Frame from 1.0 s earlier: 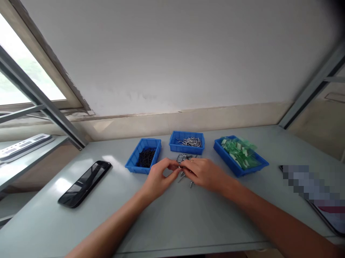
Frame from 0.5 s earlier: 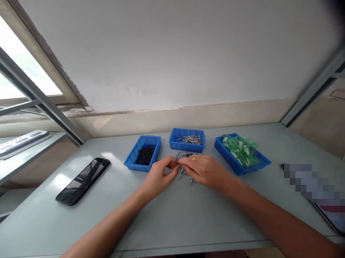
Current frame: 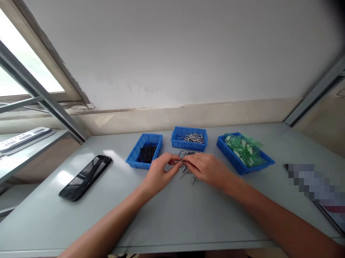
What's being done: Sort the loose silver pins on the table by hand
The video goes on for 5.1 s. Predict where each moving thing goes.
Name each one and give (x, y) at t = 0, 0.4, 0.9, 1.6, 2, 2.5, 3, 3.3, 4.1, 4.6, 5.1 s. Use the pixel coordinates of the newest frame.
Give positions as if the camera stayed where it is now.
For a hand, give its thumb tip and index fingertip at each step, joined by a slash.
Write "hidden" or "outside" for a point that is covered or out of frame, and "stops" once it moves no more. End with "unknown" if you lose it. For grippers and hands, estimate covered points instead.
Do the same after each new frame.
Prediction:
silver pin: (181, 161) (181, 159) (181, 162) (180, 161) (181, 161) (180, 161) (184, 158) (183, 158) (183, 158) (183, 160) (187, 158)
right hand: (187, 164)/(184, 164) (187, 165)/(184, 163) (186, 166)/(184, 167) (188, 164)/(184, 163) (186, 167)/(186, 168) (188, 165)/(185, 163) (191, 160)/(188, 160) (190, 161)/(188, 161) (192, 160)/(188, 159) (190, 165)/(189, 166) (193, 159)/(190, 160)

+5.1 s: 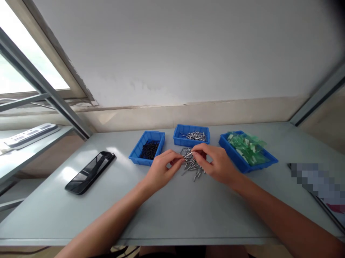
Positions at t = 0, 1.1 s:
left hand: (182, 160)/(184, 162) (186, 168)/(187, 161)
right hand: (195, 155)/(191, 156) (199, 148)/(195, 142)

